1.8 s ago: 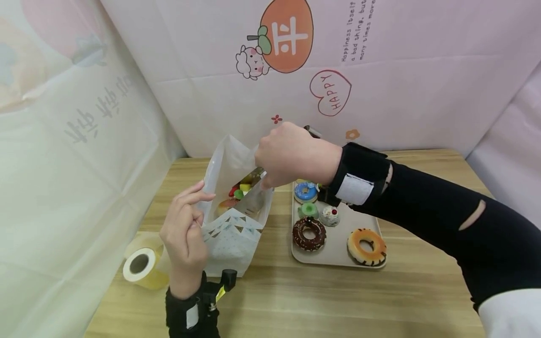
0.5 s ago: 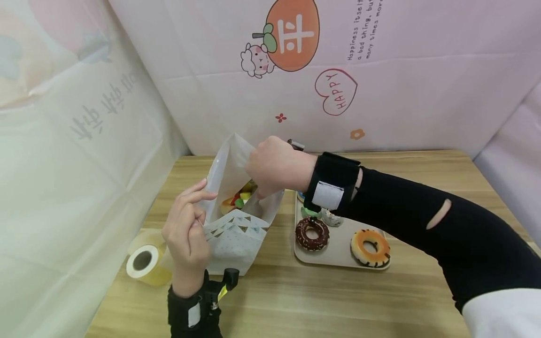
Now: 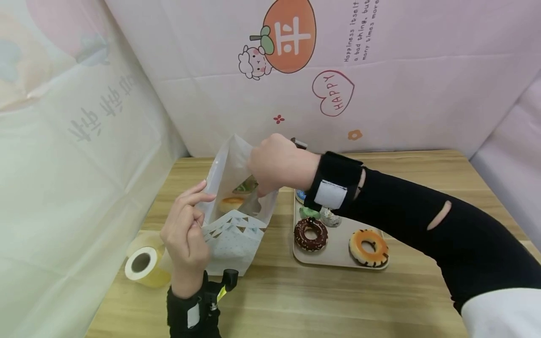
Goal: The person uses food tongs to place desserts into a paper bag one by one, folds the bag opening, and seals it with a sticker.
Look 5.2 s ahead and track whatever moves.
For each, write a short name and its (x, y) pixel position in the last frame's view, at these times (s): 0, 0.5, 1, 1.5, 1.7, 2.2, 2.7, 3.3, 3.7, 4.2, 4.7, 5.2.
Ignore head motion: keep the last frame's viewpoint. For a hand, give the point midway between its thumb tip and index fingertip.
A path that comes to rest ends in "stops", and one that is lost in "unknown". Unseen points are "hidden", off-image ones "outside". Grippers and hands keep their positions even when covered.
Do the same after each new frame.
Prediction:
metal food tongs: (253, 192) (271, 180) (292, 169) (332, 171) (345, 180) (372, 208) (390, 227) (396, 236) (396, 236) (397, 237) (399, 228) (387, 199)
white paper bag: (237, 215) (237, 216) (235, 218) (225, 214) (225, 214) (230, 212) (234, 212) stops
orange donut with chocolate stripes: (369, 248) (369, 248) (369, 248) (369, 248) (369, 248) (369, 248) (369, 248) (369, 248) (369, 248) (368, 248) (368, 237) (355, 210)
left hand: (196, 225) (194, 226) (187, 227) (179, 226) (179, 225) (189, 224) (195, 226) unknown
right hand: (269, 186) (290, 177) (314, 166) (357, 175) (367, 184) (392, 212) (405, 231) (413, 241) (413, 242) (414, 242) (417, 232) (409, 203)

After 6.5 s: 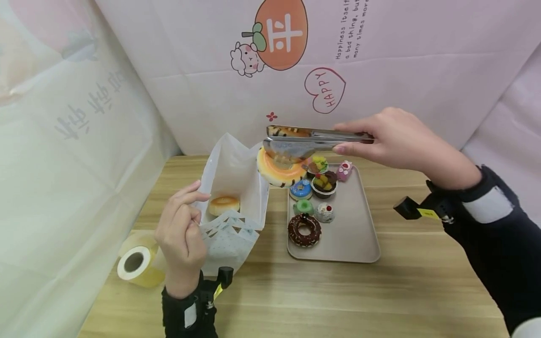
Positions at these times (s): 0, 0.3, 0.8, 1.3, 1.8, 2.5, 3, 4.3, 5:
metal food tongs: (314, 139) (293, 141) (273, 149) (263, 162) (257, 171) (250, 181) (247, 185) (305, 167) (346, 197)
orange donut with chocolate stripes: (281, 164) (262, 166) (246, 173) (245, 186) (247, 195) (247, 201) (247, 202) (244, 208) (244, 208)
right hand: (339, 141) (318, 142) (297, 148) (284, 160) (274, 169) (271, 179) (268, 183) (331, 171) (372, 209)

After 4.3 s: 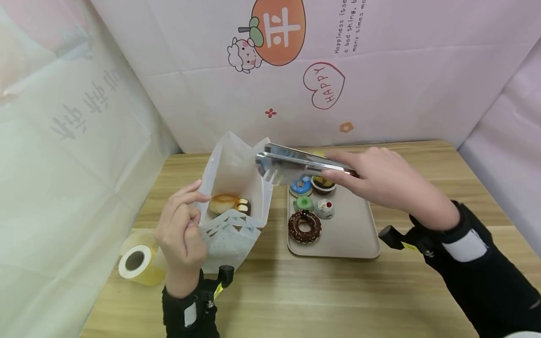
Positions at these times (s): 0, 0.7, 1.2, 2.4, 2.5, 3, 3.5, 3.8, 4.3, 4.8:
metal food tongs: (303, 164) (345, 194) (352, 225) (343, 229) (343, 229) (344, 229) (347, 223) (352, 216) (361, 197) (357, 176)
chocolate sprinkle donut: (304, 227) (304, 227) (304, 227) (304, 227) (304, 227) (303, 226) (303, 221) (305, 212) (309, 192) (299, 173)
right hand: (329, 168) (372, 206) (379, 232) (367, 237) (366, 237) (368, 237) (371, 232) (373, 222) (391, 207) (392, 186)

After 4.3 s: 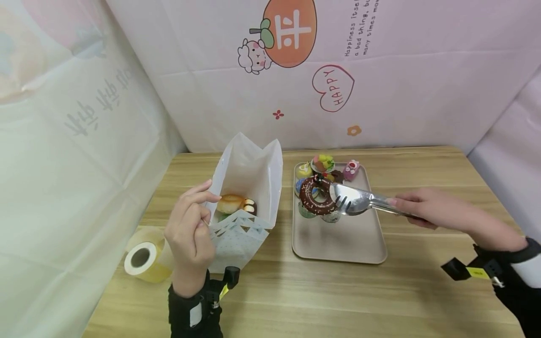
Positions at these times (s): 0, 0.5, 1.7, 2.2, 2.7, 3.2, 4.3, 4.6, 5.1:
metal food tongs: (369, 201) (366, 180) (319, 156) (298, 158) (285, 173) (273, 178) (279, 171) (306, 174) (346, 175)
chocolate sprinkle donut: (318, 195) (309, 176) (261, 165) (250, 176) (247, 192) (241, 196) (233, 217) stops
left hand: (203, 223) (204, 223) (208, 223) (208, 224) (209, 223) (208, 222) (213, 225) (214, 226) (209, 226)
right hand: (400, 212) (401, 191) (352, 158) (328, 157) (316, 169) (300, 172) (314, 175) (331, 179) (374, 190)

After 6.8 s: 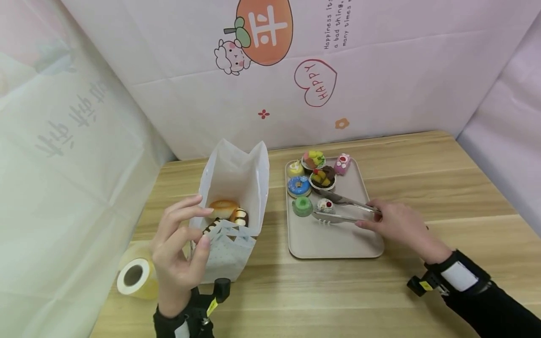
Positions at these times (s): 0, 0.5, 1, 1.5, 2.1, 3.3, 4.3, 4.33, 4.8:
metal food tongs: (345, 209) (345, 209) (347, 211) (348, 209) (347, 194) (319, 164) (285, 172) (285, 171) (277, 174)
white cupcake with cherry: (325, 207) (325, 207) (325, 207) (325, 207) (321, 192) (283, 162) (249, 176) (250, 176) (244, 182)
right hand: (367, 216) (365, 218) (365, 219) (368, 216) (370, 204) (346, 172) (312, 174) (311, 174) (314, 178)

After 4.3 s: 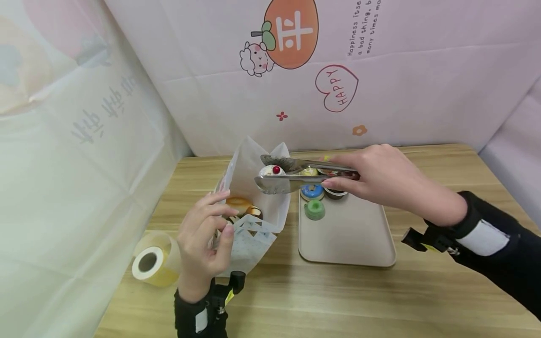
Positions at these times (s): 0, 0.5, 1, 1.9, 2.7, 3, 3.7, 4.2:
metal food tongs: (304, 174) (296, 176) (286, 181) (273, 184) (268, 190) (267, 185) (314, 181) (345, 180)
white cupcake with cherry: (271, 176) (266, 181) (263, 190) (255, 194) stops
right hand: (330, 178) (332, 182) (319, 182) (298, 183) (292, 186) (294, 184) (335, 181) (370, 184)

